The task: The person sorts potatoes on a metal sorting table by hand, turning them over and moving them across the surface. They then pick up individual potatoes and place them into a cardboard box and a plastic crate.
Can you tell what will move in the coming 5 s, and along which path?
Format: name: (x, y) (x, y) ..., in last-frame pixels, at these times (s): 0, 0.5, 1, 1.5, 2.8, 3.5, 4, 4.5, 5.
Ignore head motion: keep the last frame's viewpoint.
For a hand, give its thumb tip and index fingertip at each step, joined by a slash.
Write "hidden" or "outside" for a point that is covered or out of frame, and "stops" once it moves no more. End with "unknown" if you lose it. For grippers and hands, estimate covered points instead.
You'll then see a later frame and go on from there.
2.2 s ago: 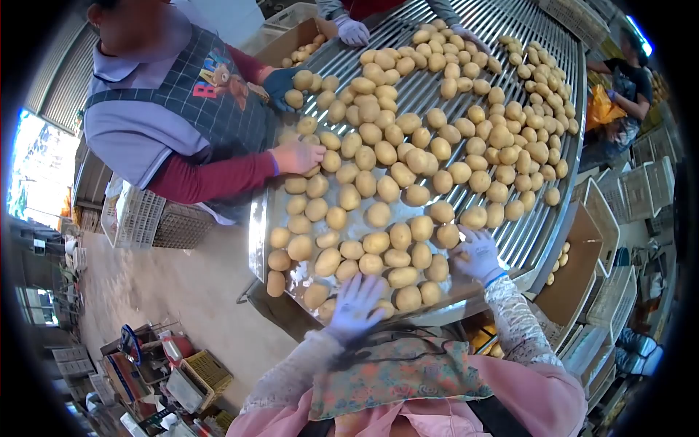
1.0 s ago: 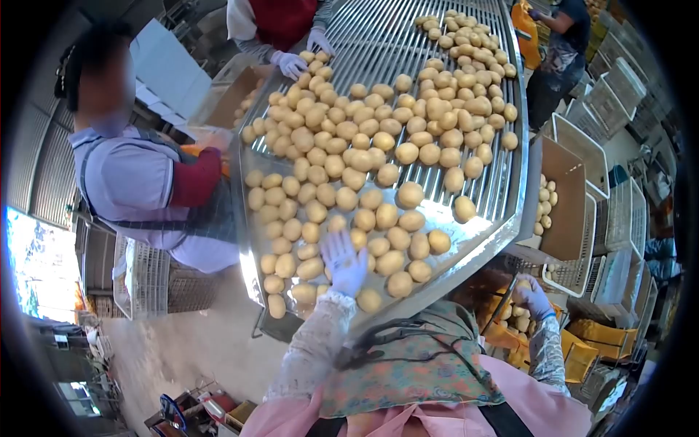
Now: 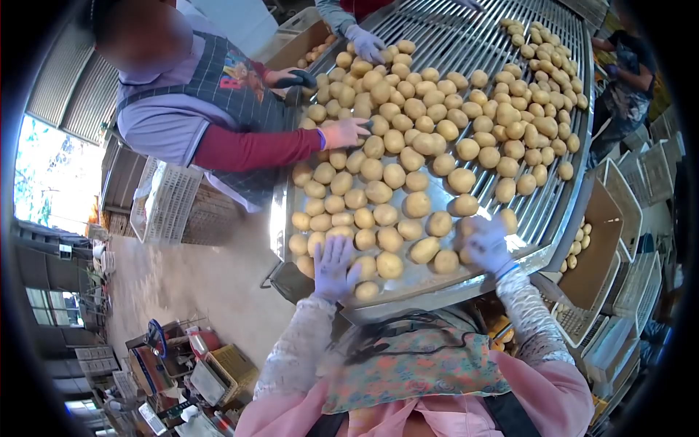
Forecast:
yellow potato: hidden (370, 198) (369, 211) (462, 263) (595, 249) hidden hidden hidden hidden
yellow potato: hidden hidden hidden hidden hidden (456, 273) (585, 256) hidden hidden
left hand: (363, 269)/(350, 241) (411, 285)/(412, 260) (384, 215)/(368, 197) (434, 261)/(435, 241) (365, 257)/(357, 234) (453, 283)/(455, 255) (363, 262)/(351, 236) (349, 305)/(351, 281) (387, 279)/(379, 255)
right hand: (468, 249)/(466, 238) (445, 254)/(449, 221) (428, 280)/(426, 261) (458, 277)/(452, 251) (589, 257)/(603, 255) (464, 268)/(450, 255) (581, 254)/(598, 250) (420, 291)/(409, 268) (414, 236)/(406, 222)

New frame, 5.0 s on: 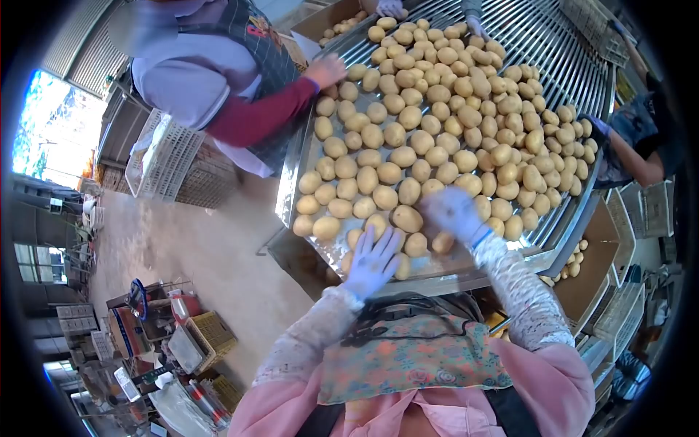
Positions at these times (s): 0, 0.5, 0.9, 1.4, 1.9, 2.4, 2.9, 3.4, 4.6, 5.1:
yellow potato: hidden (391, 181) (406, 177) (562, 265) (597, 247) hidden hidden hidden hidden hidden
yellow potato: hidden hidden (466, 185) (466, 185) (466, 185) (466, 185) (442, 182) (493, 221) hidden hidden
left hand: (395, 259)/(391, 233) (388, 227)/(383, 205) (420, 193)/(425, 177) (428, 272)/(436, 247) (416, 255)/(412, 226) (382, 236)/(368, 209) (376, 247)/(370, 220) (410, 223)/(414, 196) (395, 231)/(384, 207) (388, 264)/(380, 234)
right hand: (431, 218)/(424, 203) (416, 254)/(406, 236) (455, 260)/(457, 243) (574, 261)/(563, 249) (471, 242)/(482, 210) (412, 256)/(403, 233) (436, 190)/(445, 173) (504, 213)/(489, 204) (440, 261)/(449, 230) (453, 260)/(457, 241)

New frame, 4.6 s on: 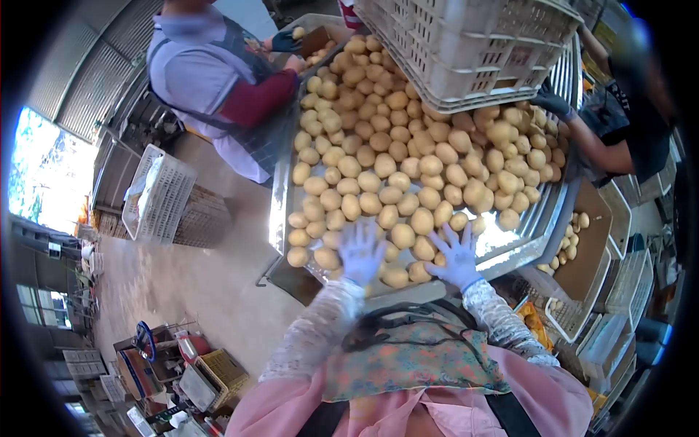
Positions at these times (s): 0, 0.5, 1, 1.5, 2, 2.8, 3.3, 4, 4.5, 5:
yellow potato: hidden hidden hidden hidden hidden hidden (485, 241) (485, 241) (500, 252) (523, 333)
left hand: (383, 247)/(370, 226) (381, 278)/(369, 250) (388, 285)/(383, 255) (386, 282)/(385, 255) (385, 281)/(385, 255) (459, 230)/(458, 199) (438, 192)/(436, 166) (436, 258)/(439, 231) (405, 289)/(398, 259) (361, 290)/(358, 263)
right hand: (430, 267)/(435, 237) (443, 264)/(444, 246) (443, 264)/(446, 248) (447, 261)/(447, 247) (445, 262)/(448, 247) (477, 222)/(460, 218) (562, 232)/(556, 224) (492, 250)/(502, 227) (503, 239)/(496, 239) (522, 324)/(526, 319)

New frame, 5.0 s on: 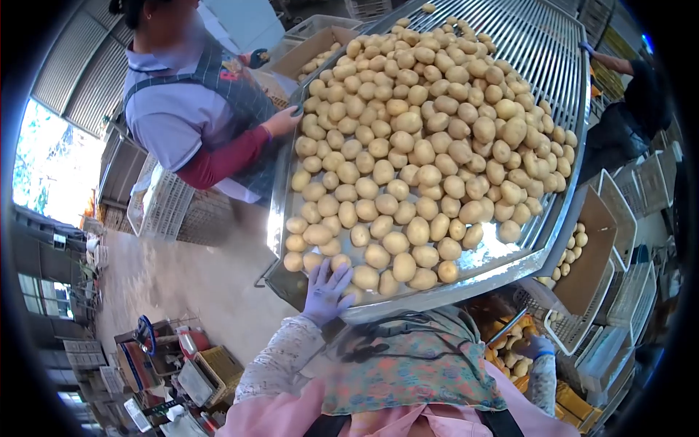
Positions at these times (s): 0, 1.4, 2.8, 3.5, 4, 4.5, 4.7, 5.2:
yellow potato: hidden hidden hidden hidden (417, 209) (483, 283) (516, 324) hidden
left hand: (356, 296)/(353, 269) (344, 276)/(333, 251) (373, 294)/(366, 265) (369, 264)/(358, 238) (426, 230)/(427, 207) (473, 291)/(485, 263) (409, 292)/(420, 266) (386, 290)/(384, 265)
right hand: (519, 336)/(523, 331) (373, 298)/(358, 283) (442, 278)/(437, 257) (456, 235)/(444, 217) (568, 258)/(590, 246) (496, 283)/(485, 271) (523, 321)/(520, 311) (456, 281)/(459, 253)

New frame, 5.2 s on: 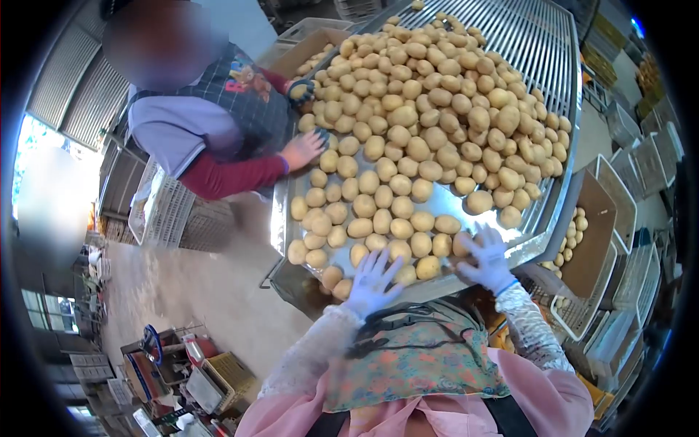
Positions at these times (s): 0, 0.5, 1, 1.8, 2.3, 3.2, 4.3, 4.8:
left hand: (392, 282)/(388, 256) (391, 285)/(372, 260) (392, 285)/(377, 262) (388, 260)/(381, 237) (378, 280)/(371, 257) unknown
right hand: (461, 268)/(463, 240) (402, 237)/(392, 219) (409, 212)/(405, 192) (452, 268)/(454, 244) (413, 274)/(404, 263) (415, 270)/(404, 261) (427, 229)/(422, 198) (426, 228)/(426, 205)

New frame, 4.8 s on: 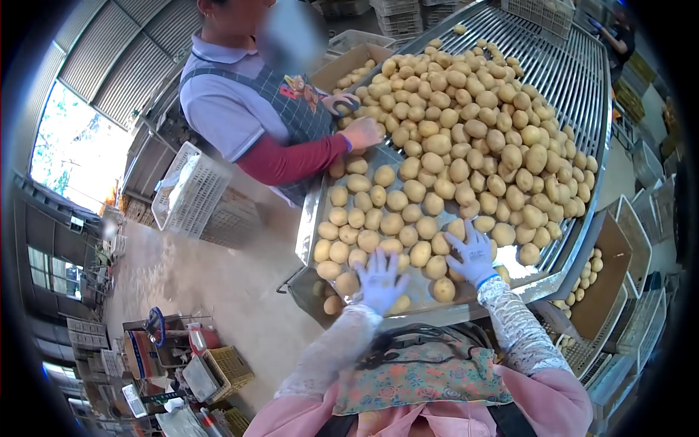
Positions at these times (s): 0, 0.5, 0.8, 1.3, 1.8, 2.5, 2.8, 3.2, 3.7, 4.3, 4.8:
yellow potato: hidden hidden hidden hidden hidden hidden (469, 203) (469, 203) (469, 203) (459, 190) (501, 241)
left hand: (403, 279)/(392, 252) (398, 287)/(401, 265) (415, 283)/(409, 260) (412, 293)/(406, 270) (399, 264)/(379, 242) (408, 295)/(399, 271) (411, 296)/(403, 271) (410, 296)/(403, 272) (439, 278)/(436, 251) (448, 281)/(446, 255) (419, 304)/(428, 279)
right hand: (447, 257)/(451, 234) (412, 303)/(408, 281) (421, 311)/(414, 300) (431, 262)/(427, 246) (521, 345)/(523, 329) (431, 262)/(432, 236) (465, 210)/(476, 197) (463, 214)/(475, 199) (460, 204)/(471, 190) (455, 198)/(466, 186) (491, 253)/(498, 235)

